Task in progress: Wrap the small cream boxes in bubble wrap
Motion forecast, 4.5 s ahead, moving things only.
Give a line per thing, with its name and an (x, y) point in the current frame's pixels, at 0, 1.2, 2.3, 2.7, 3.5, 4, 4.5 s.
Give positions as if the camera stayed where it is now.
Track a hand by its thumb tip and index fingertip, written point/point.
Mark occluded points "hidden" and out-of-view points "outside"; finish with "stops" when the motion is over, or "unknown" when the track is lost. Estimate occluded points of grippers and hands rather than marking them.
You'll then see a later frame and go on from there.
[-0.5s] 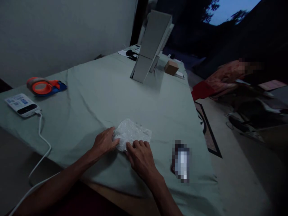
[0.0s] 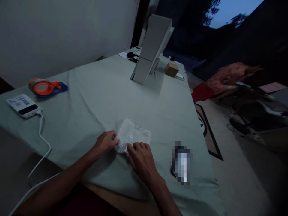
clear bubble wrap sheet: (132, 137) (136, 139) (137, 144) stops
left hand: (117, 140)/(116, 139) (128, 141)/(128, 141) (131, 154)/(134, 152) (131, 154)/(136, 148) (130, 153)/(136, 141) (132, 154)/(138, 150) (131, 153)/(137, 151)
right hand: (128, 154)/(127, 147) (130, 154)/(128, 151) (140, 152)/(146, 143) (139, 149)/(140, 142) (145, 149)/(146, 140) (139, 147)/(138, 136) (141, 138)/(142, 134)

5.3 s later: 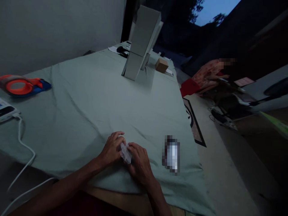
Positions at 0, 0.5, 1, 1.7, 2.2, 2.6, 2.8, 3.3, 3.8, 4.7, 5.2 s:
small cream box with red logo: hidden (128, 147) (130, 145) (130, 146) (130, 145) (128, 144) (128, 144) (129, 144) (129, 142) (130, 142) (131, 145)
clear bubble wrap sheet: (126, 152) (128, 145) (131, 142) (130, 144) (129, 144) (127, 142) (128, 142) (129, 144) (128, 142) (130, 140) (132, 140)
left hand: (123, 149)/(126, 145) (126, 145)/(126, 130) (129, 141)/(127, 126) (129, 141)/(128, 127) (128, 139)/(129, 128) (128, 138)/(129, 129) (128, 138)/(129, 129) (125, 136)/(126, 127) (126, 141)/(126, 138) (127, 145)/(127, 127) (129, 141)/(130, 137)
right hand: (130, 162)/(127, 149) (134, 141)/(131, 142) (130, 143)/(132, 135) (133, 136)/(131, 138) (133, 142)/(129, 140) (130, 146)/(128, 142) (130, 146)/(127, 141) (143, 146)/(142, 141) (132, 143)/(132, 138) (138, 132)/(136, 130) (144, 129)/(144, 128)

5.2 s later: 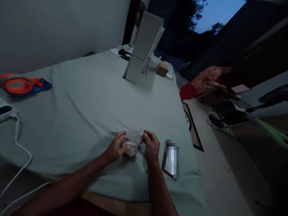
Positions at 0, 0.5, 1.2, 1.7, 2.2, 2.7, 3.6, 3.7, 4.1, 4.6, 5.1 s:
small cream box with red logo: (130, 149) (127, 155) (129, 154) (127, 154) (128, 153) (128, 153) (127, 148) stops
clear bubble wrap sheet: (132, 143) (131, 149) (130, 146) (129, 147) (131, 146) (126, 152) (127, 148) (127, 148) (126, 148) (125, 146) (128, 141)
left hand: (129, 145)/(130, 141) (129, 141)/(131, 136) (126, 137)/(125, 130) (122, 131)/(121, 132) (120, 135)/(121, 127) (118, 161)/(122, 154) (118, 161)/(127, 138) (117, 161)/(126, 138) (109, 174)/(119, 149) (107, 165)/(114, 163) (121, 156)/(122, 152)
right hand: (144, 133)/(144, 132) (144, 138)/(144, 135) (143, 141)/(141, 141) (141, 141)/(138, 143) (149, 140)/(148, 136) (136, 166)/(131, 170) (129, 154)/(128, 143) (129, 154)/(128, 142) (129, 167)/(135, 149) (126, 179)/(127, 165) (134, 154)/(131, 155)

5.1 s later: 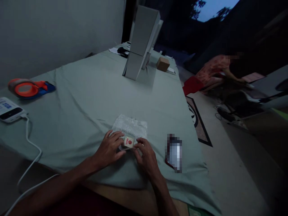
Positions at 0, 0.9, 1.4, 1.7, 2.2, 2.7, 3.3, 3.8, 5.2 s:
clear bubble wrap sheet: (129, 136) (130, 137) (131, 135) (128, 134) (129, 135) (134, 138) (136, 141) (132, 137) (132, 137)
left hand: (123, 150)/(124, 147) (127, 142)/(125, 145) (118, 141)/(122, 135) (116, 139)/(119, 134) (115, 138)/(114, 138) (125, 146)/(129, 145) (127, 150)/(132, 149) (127, 150)/(133, 148) (126, 149)/(135, 137)
right hand: (135, 148)/(133, 148) (138, 144)/(137, 143) (128, 153)/(125, 147) (126, 150)/(123, 144) (127, 147)/(125, 146) (130, 159)/(126, 150) (141, 151)/(149, 143) (135, 143)/(139, 134) (132, 131)/(134, 129)

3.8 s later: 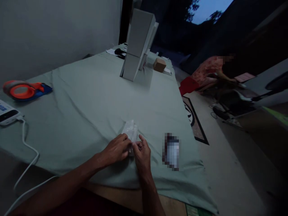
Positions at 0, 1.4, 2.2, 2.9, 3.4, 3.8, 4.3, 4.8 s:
small cream box with red logo: hidden hidden (126, 152) (128, 149) (128, 147) (127, 144) stops
clear bubble wrap sheet: (130, 136) (130, 137) (126, 151) (128, 146) (127, 144) (126, 142) (126, 142) (124, 144)
left hand: (125, 150)/(131, 147) (124, 149)/(133, 137) (121, 148)/(125, 145) (126, 146)/(127, 130) (127, 142)/(127, 129) (124, 141)/(125, 129) (125, 140)/(128, 130) (103, 156)/(108, 147)
right hand: (133, 142)/(137, 134) (130, 131)/(132, 129) (133, 157)/(127, 146) (132, 143)/(131, 141) (130, 142)/(129, 141) (129, 139)/(127, 139) (128, 149)/(126, 142) (127, 148)/(126, 142)

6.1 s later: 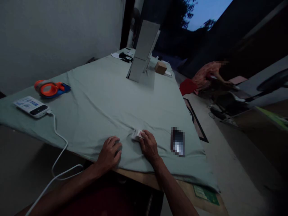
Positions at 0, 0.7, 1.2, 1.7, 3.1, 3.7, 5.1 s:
small cream box with red logo: (139, 135) (132, 128) (133, 128) (133, 129) (133, 129) (131, 134) (136, 131)
clear bubble wrap sheet: (137, 135) (130, 128) (131, 128) (132, 129) (134, 125) (134, 127) (137, 126)
left hand: (119, 150)/(123, 146) (129, 133)/(126, 122) (129, 133)/(129, 123) (130, 132)/(131, 124) (132, 129)/(129, 118) (133, 118)/(133, 120) (126, 112)/(125, 110)
right hand: (141, 139)/(140, 133) (133, 135)/(134, 123) (134, 132)/(134, 124) (138, 125)/(136, 125) (142, 117)/(140, 118) (143, 116)/(143, 117) (152, 115)/(148, 119)

